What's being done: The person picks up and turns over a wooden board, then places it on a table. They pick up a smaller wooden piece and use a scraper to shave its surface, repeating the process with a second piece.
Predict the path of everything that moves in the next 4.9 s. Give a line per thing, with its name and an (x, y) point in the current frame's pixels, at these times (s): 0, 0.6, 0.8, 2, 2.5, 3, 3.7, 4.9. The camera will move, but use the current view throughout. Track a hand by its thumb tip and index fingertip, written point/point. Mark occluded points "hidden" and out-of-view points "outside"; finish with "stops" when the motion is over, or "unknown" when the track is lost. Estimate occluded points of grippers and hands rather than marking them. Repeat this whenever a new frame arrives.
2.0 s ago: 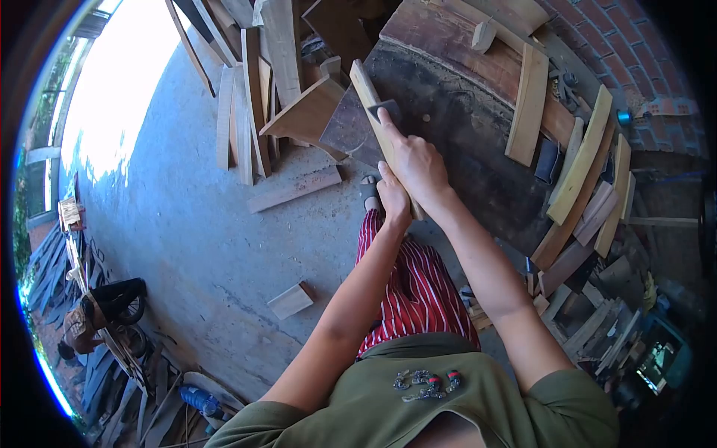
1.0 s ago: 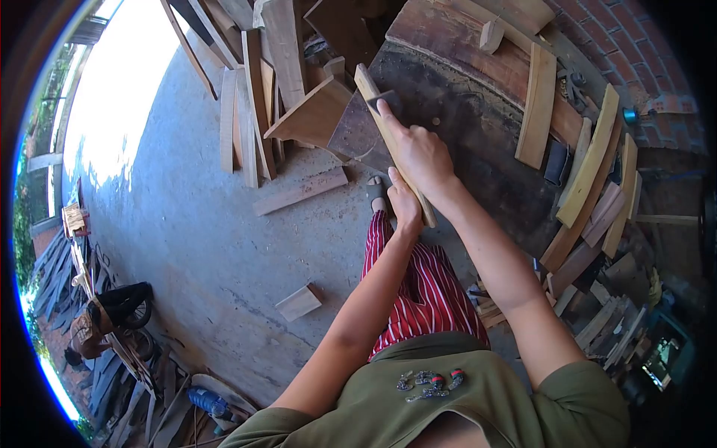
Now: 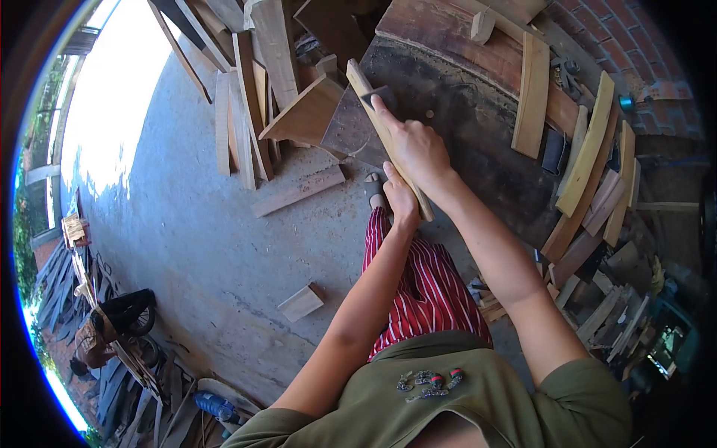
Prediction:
dark metal scraper blade: (388, 106) (387, 107) (385, 103) (391, 116) (370, 78) (377, 91) (361, 78) (369, 83)
right hand: (395, 140)/(380, 97) (396, 151)/(383, 103) (394, 139)/(380, 98) (400, 144)/(380, 105) (385, 111)/(365, 74) (392, 120)/(373, 91) (380, 106)/(360, 79) (384, 111)/(363, 80)

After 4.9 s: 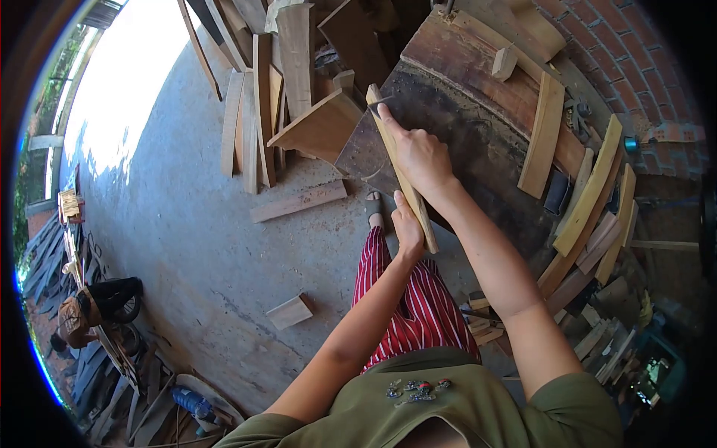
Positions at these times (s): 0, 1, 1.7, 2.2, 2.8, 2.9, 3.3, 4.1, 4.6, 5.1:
light wooden plank: (400, 168) (401, 167) (400, 203) (449, 222) (466, 202) (455, 199) (396, 199) (402, 176) stops
dark metal scraper blade: (391, 111) (456, 169) (499, 167) (500, 167) (501, 164) (500, 165) (497, 170) (412, 189) (417, 200) (410, 185)
left hand: (396, 193)/(423, 210) (394, 194)/(417, 210) (410, 204)/(443, 202) (445, 243)/(505, 237) (450, 233)/(524, 231) (441, 230)/(511, 225) (388, 219)/(407, 241) (395, 202)/(425, 204) stops
right hand: (402, 141)/(385, 107) (444, 132)/(439, 108) (492, 180)/(497, 151) (493, 181)/(498, 152) (492, 180)/(497, 153) (492, 181)/(497, 154) (492, 177)/(491, 152) (413, 218)/(405, 184) (417, 231)/(409, 195) (410, 216)/(401, 180)

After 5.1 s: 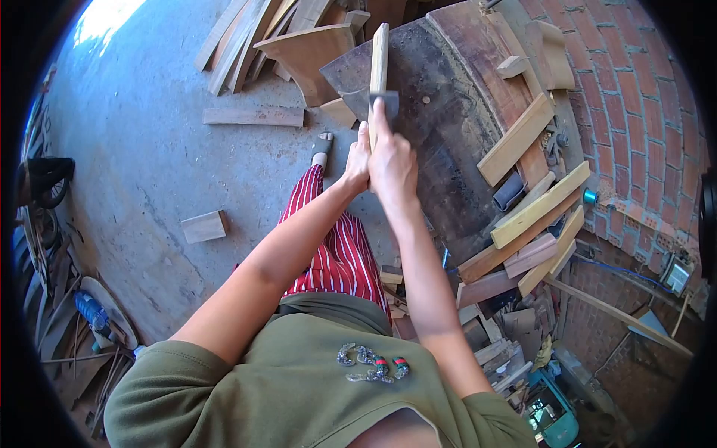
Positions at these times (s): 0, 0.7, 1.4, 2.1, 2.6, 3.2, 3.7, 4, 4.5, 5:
dark metal scraper blade: (389, 110) (392, 88) (395, 93) (397, 78) (392, 91) (395, 79) (398, 67) (396, 76) (401, 73) (400, 59)
right hand: (375, 138)/(382, 101) (380, 117)/(385, 77) (377, 125)/(388, 84) (388, 105)/(392, 70) (382, 120)/(387, 85) (378, 113)/(390, 72) (386, 92)/(394, 58) (384, 102)/(391, 70) (394, 101)/(398, 66) (391, 89)/(395, 54)

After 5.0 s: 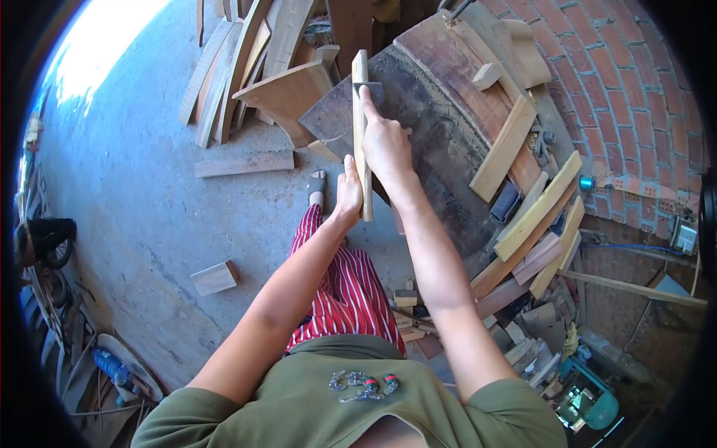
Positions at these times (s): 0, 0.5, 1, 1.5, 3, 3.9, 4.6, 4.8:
dark metal scraper blade: (374, 99) (375, 111) (377, 106) (378, 107) (377, 114) (378, 112) (377, 115) (380, 106)
right hand: (371, 131)/(369, 93) (374, 141)/(366, 104) (373, 137)/(371, 100) (374, 137)/(371, 100) (369, 150)/(371, 103) (373, 145)/(373, 102) stops

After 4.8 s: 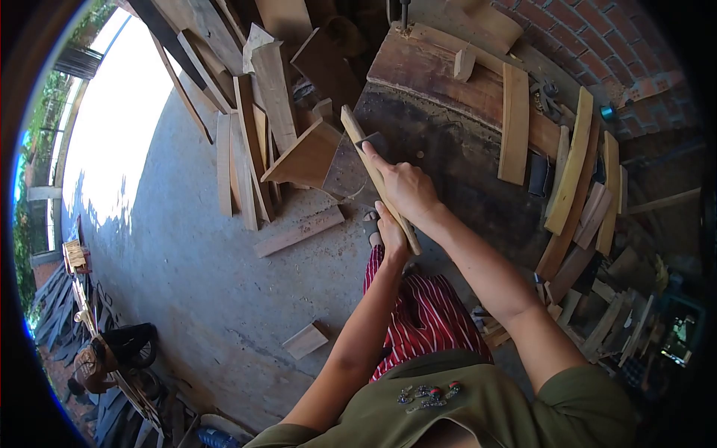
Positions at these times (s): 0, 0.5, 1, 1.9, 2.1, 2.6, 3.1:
dark metal scraper blade: (379, 149) (381, 158) (380, 151) (365, 132) (382, 160) (363, 129) (381, 159)
right hand: (390, 181)/(372, 145) (391, 196)/(373, 155) (386, 177)/(371, 143) (377, 167)/(359, 130) (390, 184)/(367, 152) (375, 154)/(355, 122) (391, 185)/(369, 153)

